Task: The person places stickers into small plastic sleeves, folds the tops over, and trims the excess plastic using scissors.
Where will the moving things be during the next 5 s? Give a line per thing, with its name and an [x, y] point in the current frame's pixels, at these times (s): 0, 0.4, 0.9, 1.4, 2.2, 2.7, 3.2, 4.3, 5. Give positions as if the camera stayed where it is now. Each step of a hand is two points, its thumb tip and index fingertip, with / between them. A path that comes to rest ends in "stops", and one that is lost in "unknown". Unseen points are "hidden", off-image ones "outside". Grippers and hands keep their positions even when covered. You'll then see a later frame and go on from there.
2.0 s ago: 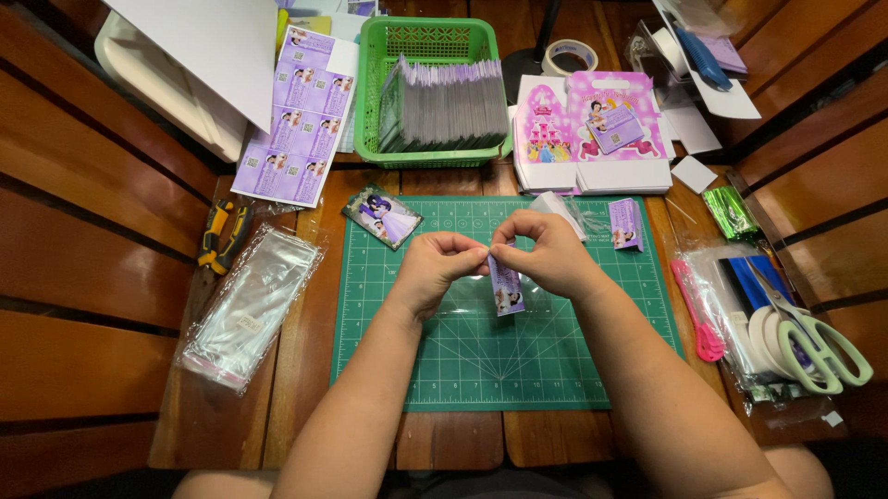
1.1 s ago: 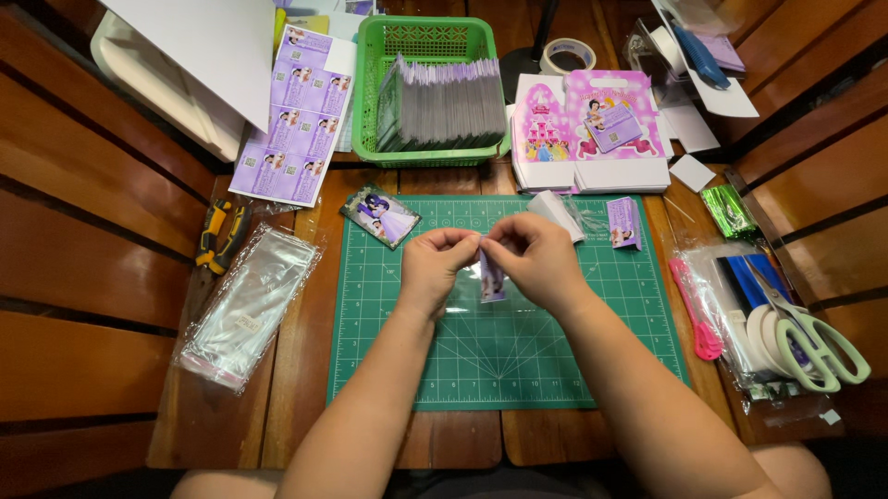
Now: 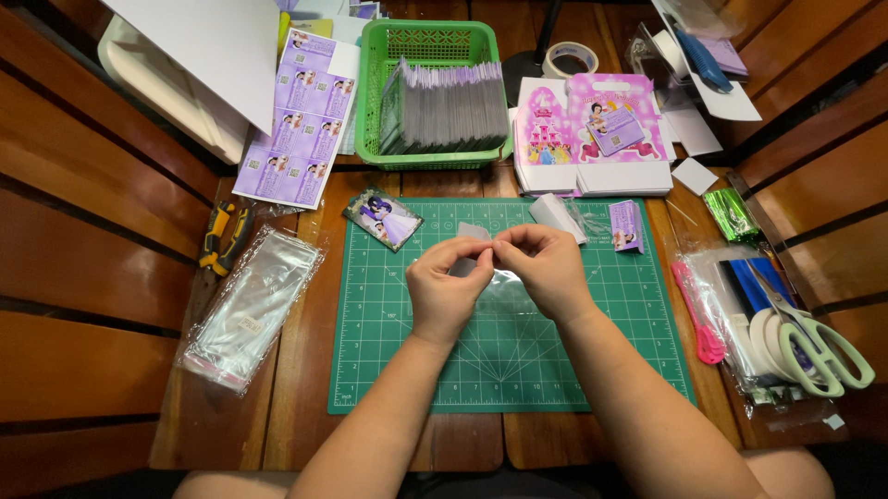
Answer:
purple printed sticker label: [473, 247] [474, 246] [474, 246] [474, 247] [476, 248] [480, 255] [482, 257] [477, 265] [482, 247]

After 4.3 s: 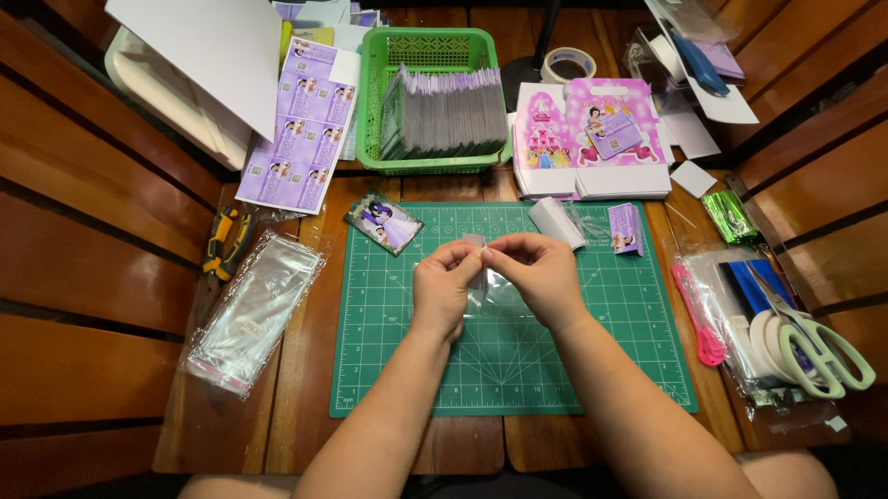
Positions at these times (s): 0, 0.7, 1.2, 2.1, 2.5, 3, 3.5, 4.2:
purple printed sticker label: [476, 268] [481, 249] [486, 272] [494, 278] [489, 278] [545, 266] [651, 264] [548, 284]
left hand: [485, 254]/[485, 252] [489, 256]/[485, 255] [468, 260]/[472, 255] [476, 257]/[478, 258] [496, 272]/[502, 263] [517, 271]/[510, 267] [521, 301]/[521, 279] [511, 288]/[511, 268]
right hand: [484, 254]/[489, 246] [500, 252]/[500, 250] [514, 251]/[517, 256] [527, 254]/[528, 259] [511, 284]/[501, 256] [543, 258]/[554, 239] [655, 255]/[685, 232] [541, 283]/[540, 261]

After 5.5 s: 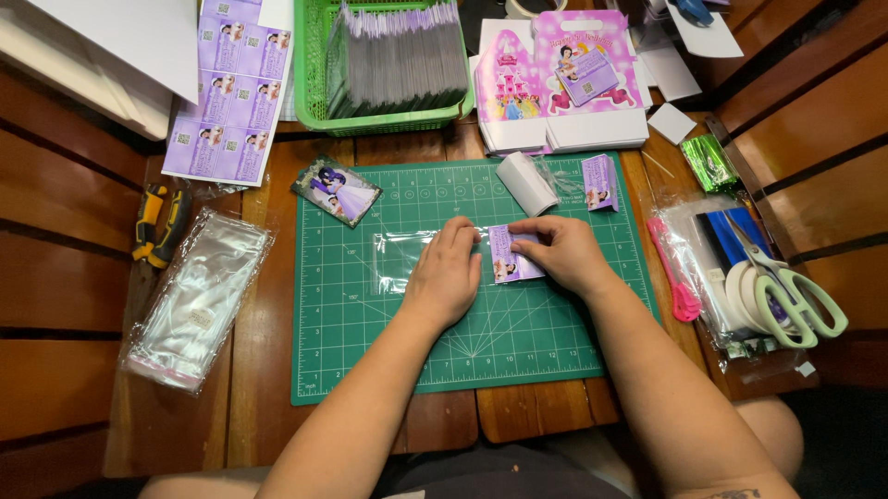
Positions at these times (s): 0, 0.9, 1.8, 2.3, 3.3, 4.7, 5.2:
purple printed sticker label: [516, 252] [516, 252] [515, 252] [485, 235] [451, 230] [447, 232] [461, 232]
clear plastic sleeve: [444, 261] [444, 261] [444, 260] [420, 249] [387, 255] stops
white sticker backing paper: hidden hidden hidden [486, 236] [462, 217] [459, 214] [518, 184]
left hand: [479, 256]/[476, 245] [493, 265]/[483, 239] [501, 275]/[490, 230] [380, 264]/[380, 254] [462, 252]/[453, 219] [457, 251]/[451, 218] [455, 237]/[450, 219]
right hand: [512, 248]/[509, 228] [514, 246]/[508, 227] [548, 255]/[521, 233] [501, 236]/[507, 213] [469, 236]/[473, 223] [458, 221]/[472, 216] [530, 179]/[533, 174]

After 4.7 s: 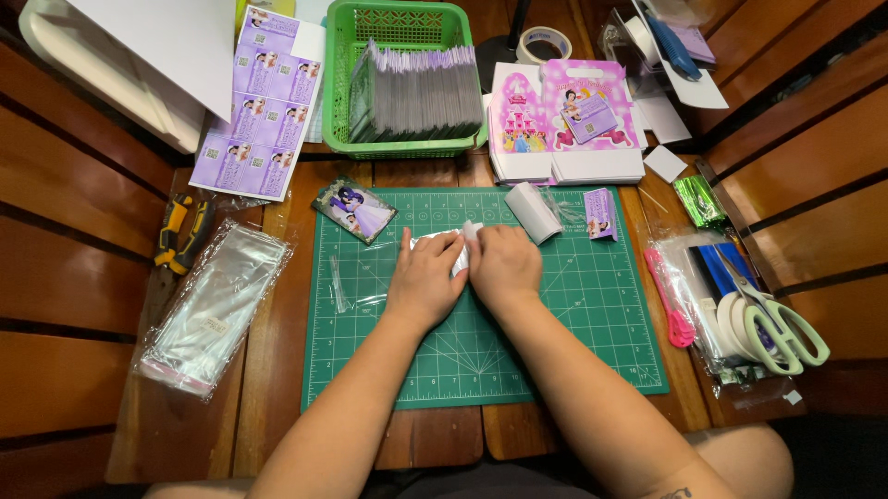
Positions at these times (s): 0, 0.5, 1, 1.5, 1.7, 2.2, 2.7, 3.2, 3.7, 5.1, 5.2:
white sticker backing paper: [472, 236] [527, 211] stops
left hand: [468, 271]/[463, 240] [466, 257]/[461, 241] [469, 244]/[462, 238] [479, 277]/[469, 247] [477, 277]/[467, 248] [443, 263]/[441, 253] [431, 255]/[436, 250] [451, 262]/[448, 249] [471, 247]/[441, 234] [475, 266]/[442, 228] [475, 253]/[443, 228]
right hand: [469, 243]/[482, 239] [537, 206]/[540, 203] [505, 242]/[500, 230] [489, 246]/[485, 220] [481, 253]/[476, 229] [466, 260]/[459, 245] [467, 261]/[457, 247] [463, 274]/[461, 267] [468, 290]/[464, 281] [468, 276]/[495, 266] [468, 276]/[494, 266]

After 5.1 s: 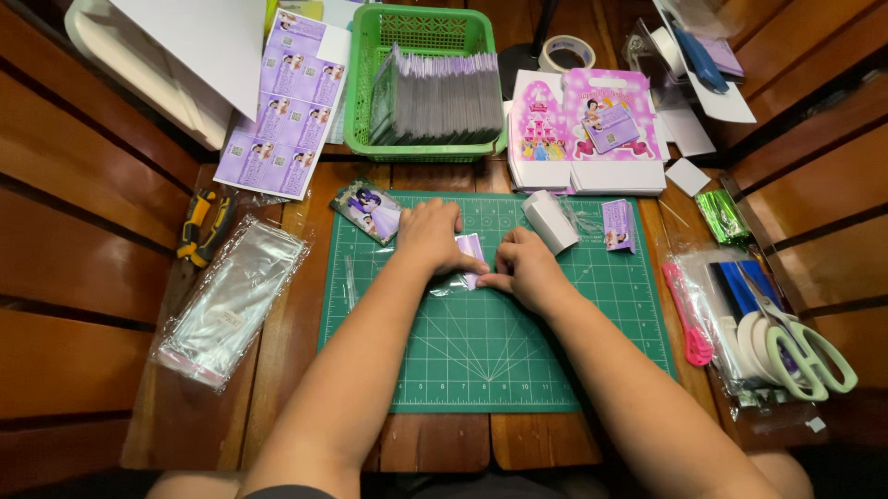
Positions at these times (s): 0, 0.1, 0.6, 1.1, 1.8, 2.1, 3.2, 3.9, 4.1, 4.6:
purple printed sticker label: [472, 261] [473, 261] [473, 258] [466, 260] [461, 287] [466, 318] [487, 330] [476, 336] stops
clear plastic sleeve: [408, 274] [408, 274] [409, 274] [404, 278] [457, 248] [464, 260] [480, 276] [477, 287] stops
photo card with purple gown picture: [369, 211] [369, 211] [369, 211] [369, 211] [369, 211] [369, 211] [355, 205] [550, 180] [557, 160] [504, 192]
left hand: [487, 273]/[455, 233] [487, 259]/[456, 232] [476, 216]/[455, 225] [459, 243]/[460, 275] [443, 206]/[455, 212] [464, 218]/[471, 218] [478, 234]/[486, 233] stops
right hand: [479, 282]/[507, 273] [479, 282]/[506, 273] [469, 272]/[490, 233] [465, 268]/[475, 253] [468, 284]/[456, 292] [446, 345]/[451, 327] [370, 208]/[377, 210] [571, 172]/[581, 167] [558, 171]/[603, 124] [516, 193]/[538, 151]

